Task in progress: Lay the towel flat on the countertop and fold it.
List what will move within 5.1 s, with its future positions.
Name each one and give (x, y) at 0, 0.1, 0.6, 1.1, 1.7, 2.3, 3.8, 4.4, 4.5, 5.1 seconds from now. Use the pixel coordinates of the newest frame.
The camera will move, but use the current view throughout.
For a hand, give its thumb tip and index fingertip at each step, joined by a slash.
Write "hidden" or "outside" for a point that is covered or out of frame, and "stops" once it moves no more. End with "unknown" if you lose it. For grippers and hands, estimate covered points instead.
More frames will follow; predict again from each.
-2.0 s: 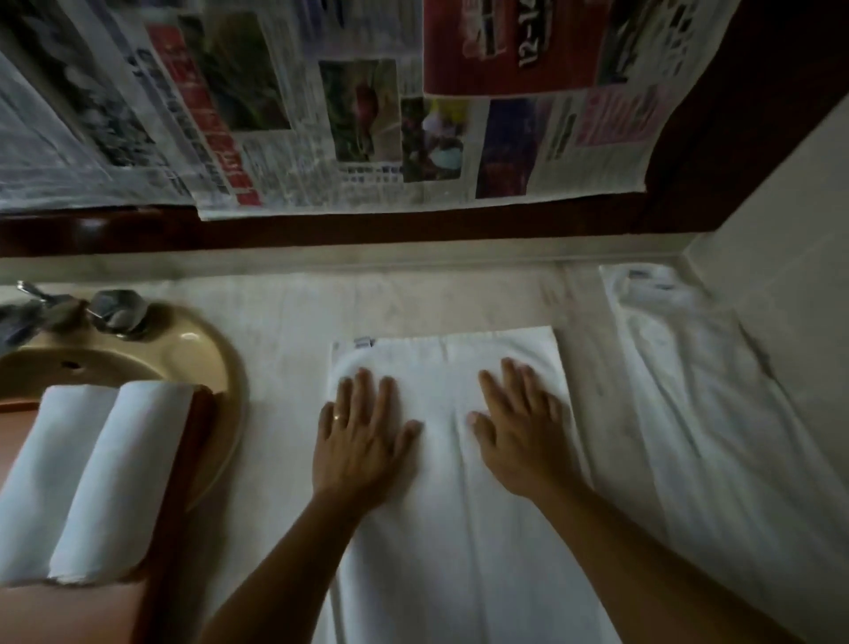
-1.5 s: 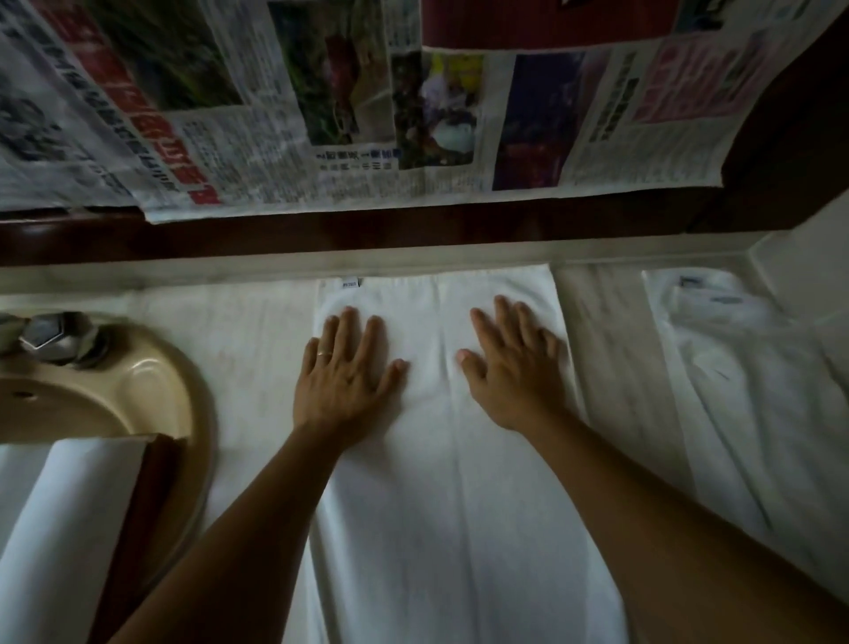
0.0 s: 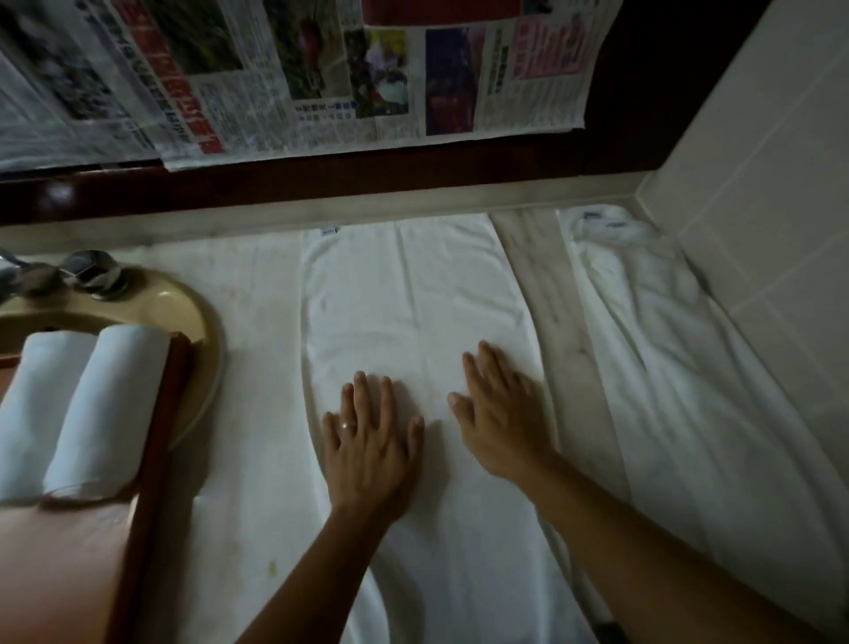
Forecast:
white hand towel: (431, 432) (436, 433) (444, 442) (441, 439) (428, 469) (436, 456) (434, 381) (426, 393) (428, 393) (417, 378)
left hand: (414, 422)/(380, 375) (417, 443)/(382, 391) (420, 430)/(384, 385) (408, 511)/(371, 463) (298, 636)/outside (376, 582)/(344, 503) (393, 296)/(362, 268) (553, 370)/(547, 380) (554, 372)/(553, 379) (477, 355)/(488, 360)
right hand: (456, 397)/(471, 365) (466, 430)/(476, 392) (503, 529)/(513, 475) (435, 541)/(441, 486) (414, 545)/(426, 486) (507, 568)/(534, 509) (456, 273)/(464, 244) (490, 238)/(485, 227) (489, 237)/(488, 220) (468, 206)/(465, 186)

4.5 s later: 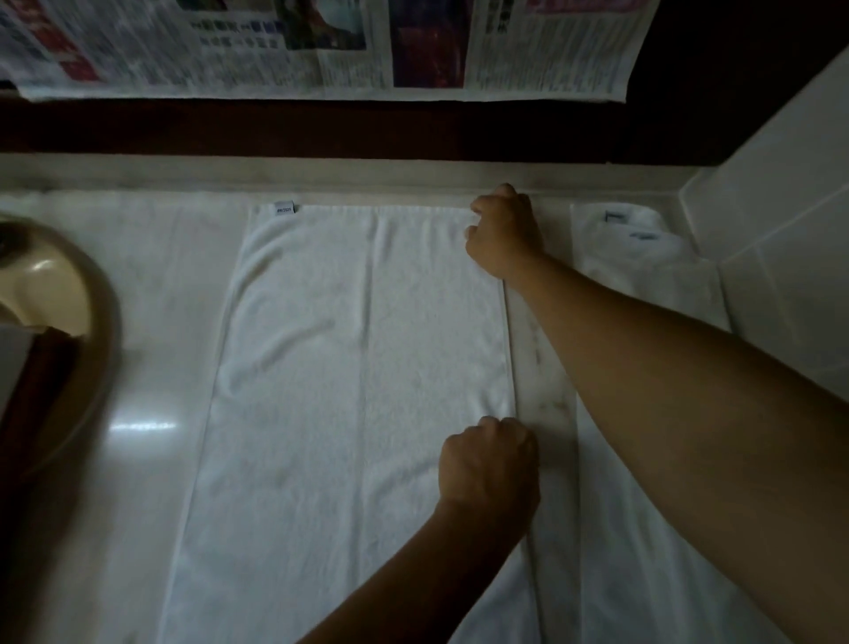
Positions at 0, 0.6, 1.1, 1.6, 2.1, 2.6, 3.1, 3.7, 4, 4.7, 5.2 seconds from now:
white hand towel: (361, 432) (341, 423) (292, 409) (286, 403) (285, 402) (298, 408) (283, 423) (286, 451) (291, 467) (283, 502) (297, 508)
left hand: (515, 439)/(511, 451) (413, 416)/(427, 425) (234, 406)/(243, 452) (198, 417)/(190, 443) (200, 412)/(198, 435) (267, 272)/(262, 236) (256, 330)/(259, 277) (237, 337)/(218, 286) (249, 379)/(250, 329) (261, 464)/(260, 396) (261, 529)/(259, 470)
right hand: (475, 230)/(479, 206) (446, 193)/(447, 163) (281, 195)/(285, 183) (258, 211)/(256, 214) (258, 203)/(259, 209) (301, 245)/(313, 219) (301, 313)/(333, 269) (305, 356)/(342, 309) (298, 377)/(336, 325) (289, 434)/(310, 382) (297, 389)/(316, 376)

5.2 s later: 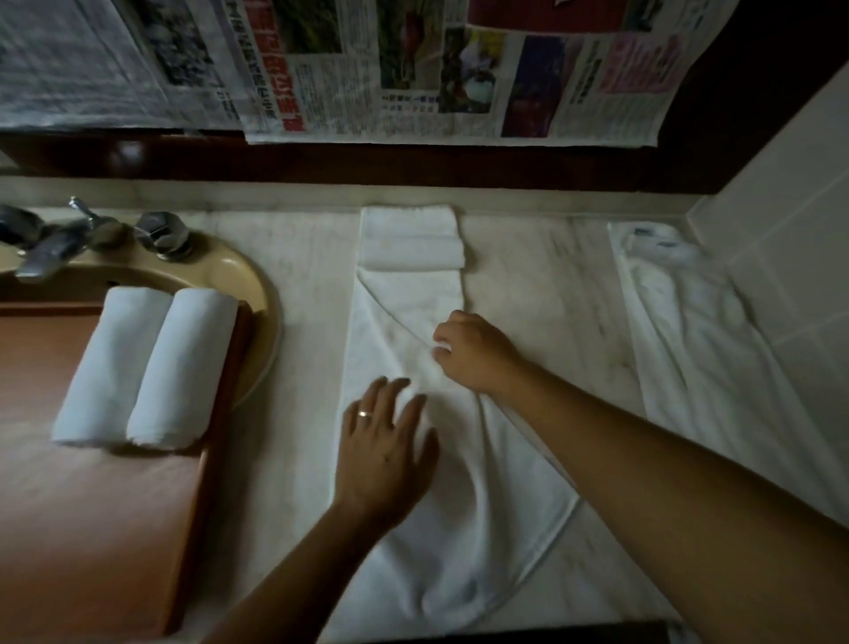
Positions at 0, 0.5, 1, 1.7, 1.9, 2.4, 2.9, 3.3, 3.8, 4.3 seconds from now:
white hand towel: (444, 432) (429, 434) (409, 442) (415, 443) (414, 445) (417, 443) (414, 440) (408, 440) (411, 453) (412, 445)
left hand: (436, 432)/(421, 398) (570, 559)/(557, 547) (467, 548)/(453, 518) (318, 611)/(323, 622) (319, 614)/(321, 625) (317, 599)/(316, 599) (350, 629)/(334, 625) (304, 608)/(312, 606) (306, 579)/(297, 597) (314, 524)/(321, 528)
right hand: (433, 347)/(439, 342) (440, 375)/(455, 364) (413, 368)/(408, 360) (339, 448)/(336, 447) (341, 443)/(336, 442) (348, 444)/(338, 449) (331, 438)/(333, 444) (325, 437)/(325, 441) (343, 414)/(326, 407) (343, 417)/(338, 416)

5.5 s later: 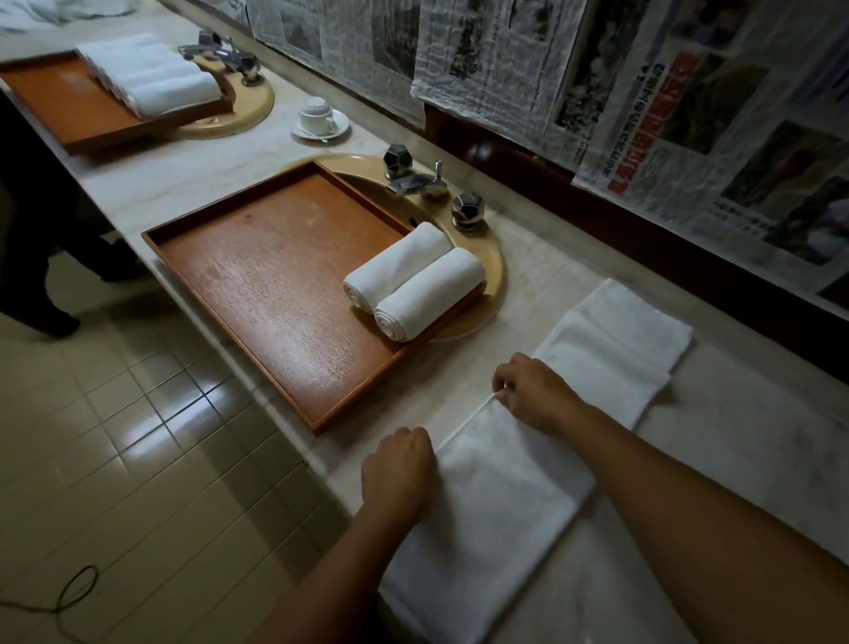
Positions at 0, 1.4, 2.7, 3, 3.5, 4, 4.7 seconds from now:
white hand towel: (528, 458) (536, 430) (540, 433) (544, 420) (542, 428) (548, 421) (538, 443)
left hand: (422, 448)/(419, 452) (566, 372)/(577, 338) (551, 384)/(557, 342) (527, 431)/(538, 383) (514, 446)/(522, 402) (481, 494)/(493, 445) (405, 579)/(429, 525)
right hand: (497, 391)/(498, 392) (580, 394)/(598, 388) (572, 405)/(619, 401) (542, 443)/(590, 439) (536, 456)/(587, 449) (511, 498)/(568, 492) (469, 630)/(503, 595)

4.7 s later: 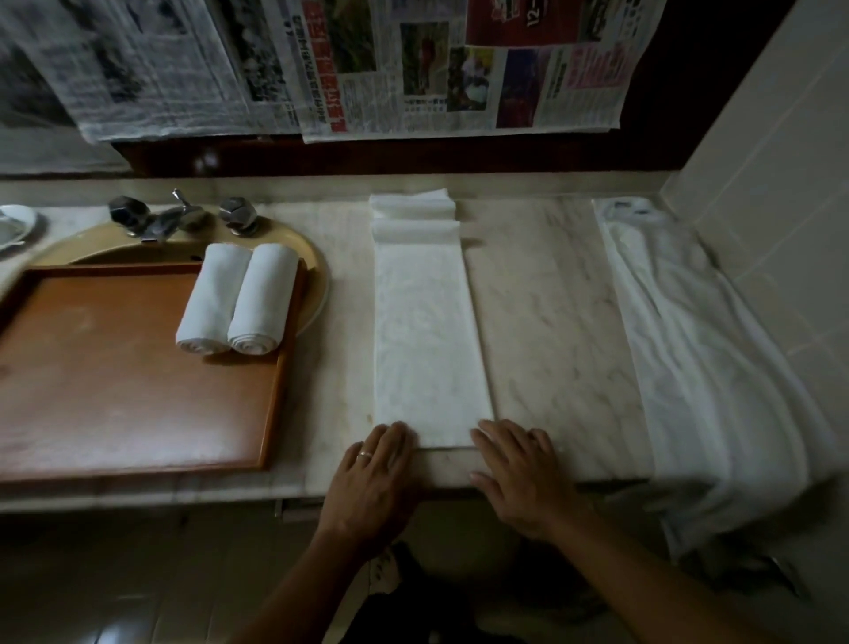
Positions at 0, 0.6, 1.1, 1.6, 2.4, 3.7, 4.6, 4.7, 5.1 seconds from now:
white hand towel: (424, 332) (431, 346) (430, 346) (435, 355) (437, 356) (437, 352) (434, 348) (434, 351) (431, 357)
left hand: (417, 490)/(404, 448) (415, 475)/(419, 460) (418, 458)/(410, 445) (399, 513)/(412, 486) (418, 472)/(413, 463) (413, 509)/(407, 475) (403, 478)/(406, 470) (412, 490)/(403, 471) (411, 484)/(411, 457)
right hand: (476, 474)/(479, 438) (494, 458)/(488, 456) (500, 450)/(496, 438) (502, 498)/(494, 477) (513, 465)/(503, 460) (503, 493)/(504, 465) (517, 470)/(505, 462) (505, 486)/(501, 461) (502, 458)/(494, 444)

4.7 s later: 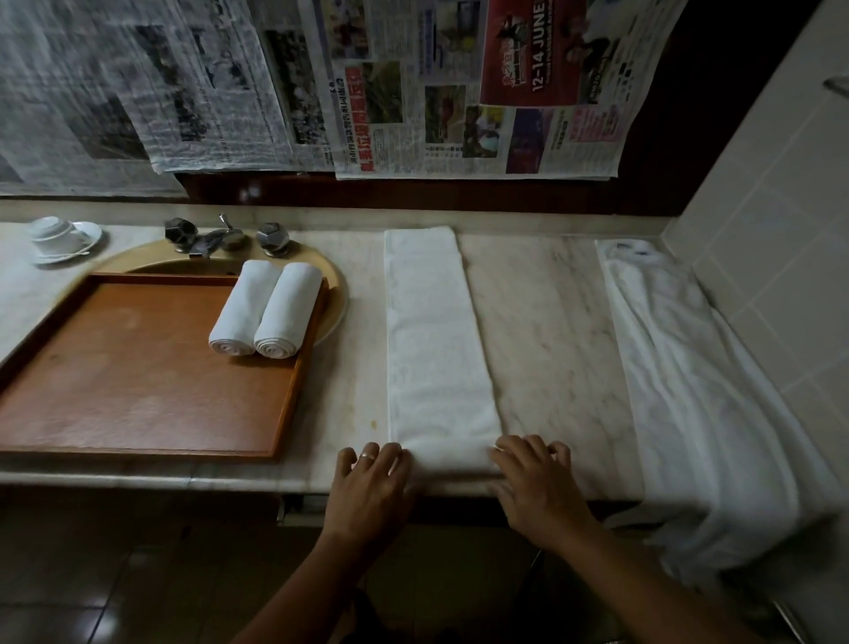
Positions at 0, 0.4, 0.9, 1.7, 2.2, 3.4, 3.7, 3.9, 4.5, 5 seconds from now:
white hand towel: (436, 361) (433, 366) (430, 360) (429, 365) (428, 360) (424, 368) (420, 369) stops
left hand: (408, 488)/(401, 472) (407, 483)/(410, 459) (401, 434)/(398, 432) (402, 451)/(404, 440) (405, 455)/(407, 452) (408, 456)/(401, 440) (399, 436)/(394, 433) (399, 437)/(393, 439) (397, 438)/(392, 430) (400, 448)/(393, 440)
right hand: (496, 493)/(494, 469) (494, 465)/(488, 452) (493, 427)/(502, 430) (490, 443)/(489, 439) (494, 448)/(487, 443) (492, 447)/(491, 427) (482, 425)/(502, 437) (486, 410)/(491, 416) (480, 423)/(480, 415) (485, 423)/(478, 421)

